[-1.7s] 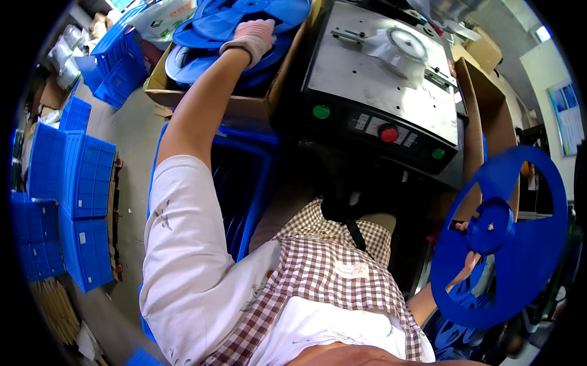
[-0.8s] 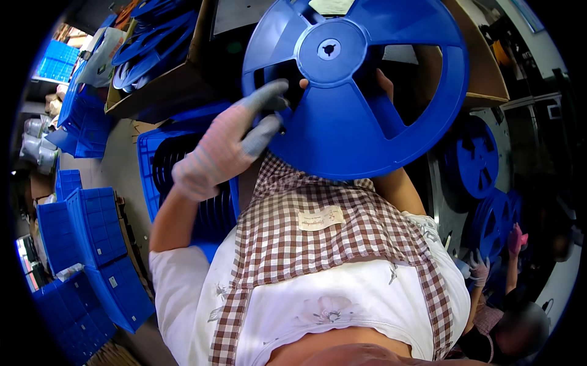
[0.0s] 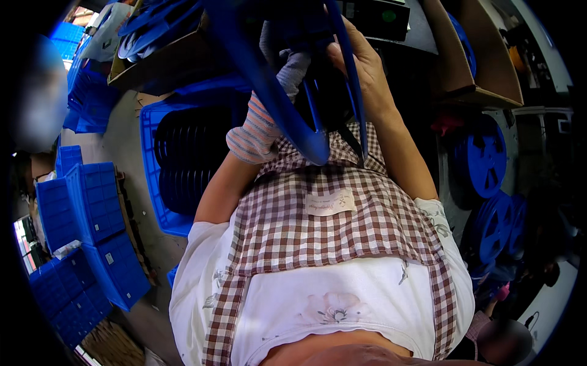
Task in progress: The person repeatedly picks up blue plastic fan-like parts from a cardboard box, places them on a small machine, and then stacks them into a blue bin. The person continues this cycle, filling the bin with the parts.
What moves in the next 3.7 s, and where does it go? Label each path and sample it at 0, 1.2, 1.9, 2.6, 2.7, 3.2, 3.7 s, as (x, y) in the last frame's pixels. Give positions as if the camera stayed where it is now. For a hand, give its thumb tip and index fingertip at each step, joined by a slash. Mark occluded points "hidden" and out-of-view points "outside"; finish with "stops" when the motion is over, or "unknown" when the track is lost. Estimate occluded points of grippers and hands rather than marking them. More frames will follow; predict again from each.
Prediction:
blue plastic reel half with raised hub: (271, 50) (308, 37) outside outside stops
flat blue plastic reel half: (338, 46) (366, 23) outside outside outside stops
blue plastic reel half with raised hub: hidden hidden hidden hidden hidden (471, 47) (458, 49)
left hand: (296, 62)/(267, 26) (331, 67)/(289, 12) outside outside outside (219, 25)/(195, 13) (153, 58)/(145, 45)
right hand: (325, 50)/(327, 11) (337, 49)/(335, 15) outside unknown

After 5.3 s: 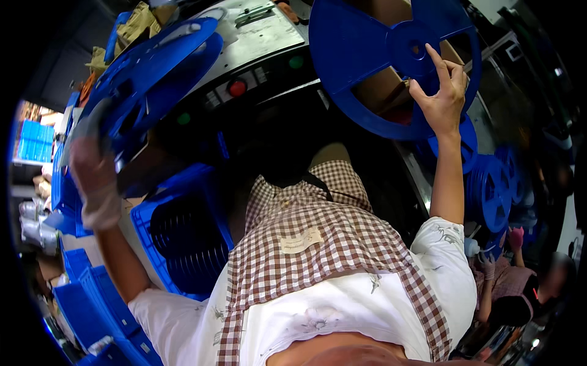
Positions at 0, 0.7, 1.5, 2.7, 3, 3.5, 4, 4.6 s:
blue plastic reel half with raised hub: (165, 91) (191, 244) (193, 238) hidden hidden hidden hidden hidden
flat blue plastic reel half: (150, 66) (173, 241) (177, 238) hidden hidden hidden hidden hidden
blue plastic reel half with raised hub: (415, 50) (349, 102) (338, 77) (257, 118) (235, 138) (294, 174) (216, 175) (181, 210)
flat blue plastic reel half: hidden hidden hidden (111, 179) (202, 144) (239, 163) (226, 149) (186, 201)
left hand: (100, 134)/(100, 107) (150, 266)/(143, 258) (175, 239)/(169, 234) (125, 239)/(120, 223) (228, 221)/(217, 202) (280, 185)/(227, 155) (256, 174)/(212, 149) (216, 182)/(190, 164)
right hand: (416, 81)/(427, 48) (385, 119)/(336, 112) (379, 109)/(332, 98) (303, 121)/(269, 118) (240, 167)/(233, 134) (286, 137)/(255, 139) (245, 152)/(235, 127) (216, 170)/(202, 138)

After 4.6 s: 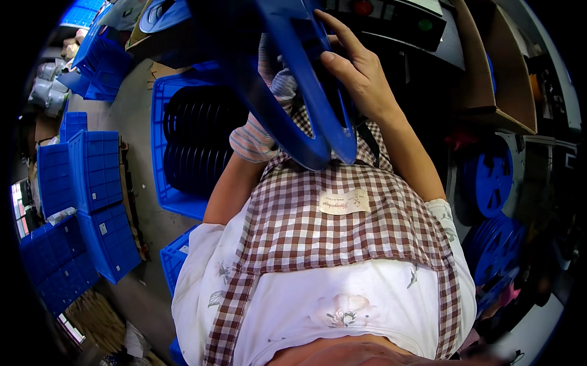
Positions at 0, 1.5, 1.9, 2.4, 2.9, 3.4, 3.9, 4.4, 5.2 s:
blue plastic reel half with raised hub: (261, 64) outside outside outside outside outside outside outside outside
flat blue plastic reel half: (307, 50) outside outside hidden hidden hidden hidden hidden hidden
left hand: (306, 69)/(279, 31) outside outside (294, 8)/outside (289, 19)/outside (285, 87)/(289, 77) (273, 110)/(276, 99) (248, 119)/(249, 109) (255, 151)/(253, 143)
right hand: (322, 55)/(322, 13) outside outside (480, 42)/(498, 33) (451, 55)/(461, 46) (404, 193)/(386, 192) (342, 285)/(311, 288) outside unknown

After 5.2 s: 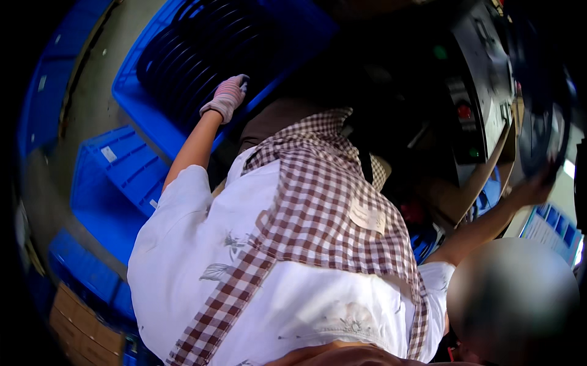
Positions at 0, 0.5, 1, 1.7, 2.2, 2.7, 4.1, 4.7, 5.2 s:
blue plastic reel half with raised hub: (530, 105) (354, 92) (310, 93) (269, 34) (234, 15) (207, 25) hidden hidden hidden
flat blue plastic reel half: (550, 101) (366, 54) (303, 59) outside outside (198, 16) hidden hidden hidden
left hand: (242, 87)/(245, 79) (239, 100)/(240, 94) (236, 94)/(237, 87) (205, 20)/(187, 14) (225, 34)/(211, 29) (228, 38)/(208, 30) (260, 79)/(260, 72) (327, 136)/(329, 134) (346, 152)/(348, 148)
right hand: (546, 160)/(548, 150) (487, 119)/(486, 86) (382, 61)/(365, 50) (435, 41)/(392, 10) outside outside (375, 161)/(376, 150) (499, 184)/(500, 179) (498, 160)/(500, 157)

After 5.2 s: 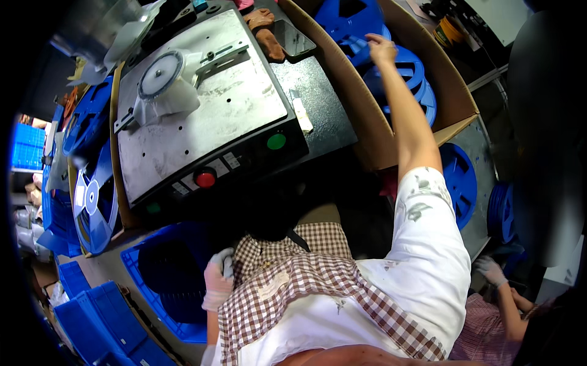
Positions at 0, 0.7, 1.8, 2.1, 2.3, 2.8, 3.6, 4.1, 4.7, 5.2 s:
blue plastic reel half with raised hub: (353, 32) (358, 182) (365, 215) (353, 207) (284, 206) (197, 246) (210, 232) (211, 224) (192, 245) (201, 111)
flat blue plastic reel half: (93, 197) (93, 197) (101, 174) (75, 213) (117, 211) (247, 217) (274, 210) (276, 203) (221, 215) (171, 57)
left hand: (229, 259)/(230, 252) (241, 212)/(285, 181) (102, 195)/(90, 196) (85, 255)/(76, 239) (152, 297)/(140, 266) (222, 297)/(205, 253) (230, 283)/(204, 239) (245, 268)/(218, 226) (256, 285)/(230, 255) (127, 162)/(115, 138)
right hand: (372, 40)/(370, 35) (442, 174)/(442, 160) (378, 244)/(357, 209) (373, 246)/(344, 213) (299, 265)/(281, 207) (263, 294)/(253, 231) (253, 278)/(245, 222) (252, 275)/(241, 224) (251, 301)/(235, 241) (166, 99)/(162, 27)

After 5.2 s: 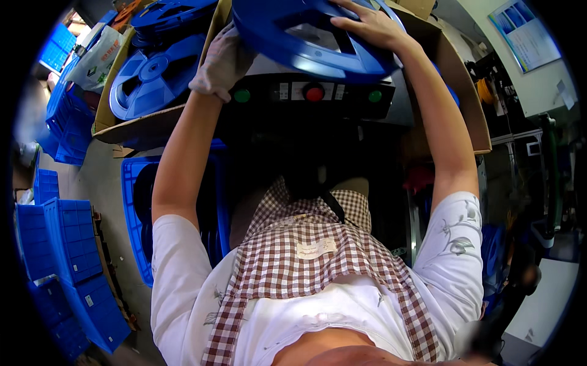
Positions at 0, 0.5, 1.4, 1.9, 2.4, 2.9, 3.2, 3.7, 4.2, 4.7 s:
blue plastic reel half with raised hub: (314, 50) (315, 32) (289, 21) (289, 21) (289, 21) (289, 21) (289, 20) (109, 149) (147, 216) (164, 227)
flat blue plastic reel half: (316, 14) (317, 2) outside outside outside outside (292, 1) (99, 136) (130, 207) (147, 219)
blue plastic reel half with raised hub: hidden hidden (456, 109) (449, 107) (447, 111) (439, 158) (457, 177) (453, 167) (441, 129) (435, 116)
left hand: (265, 41)/(266, 26) (244, 26)/(250, 15) (207, 126)/(200, 105) (280, 160)/(288, 147) (420, 134)/(414, 129) (370, 182)/(392, 174) (271, 15)/outside (65, 177)/(67, 141) (94, 225)/(91, 209) (144, 224)/(138, 208)
right hand: (335, 22)/outside (326, 2)/outside (444, 92)/(446, 84) (457, 124)/(453, 114) (462, 186)/(462, 168) (464, 190)/(435, 168) (463, 207)/(441, 177) (461, 204)/(435, 171) (460, 168)/(423, 135) (454, 156)/(414, 126)

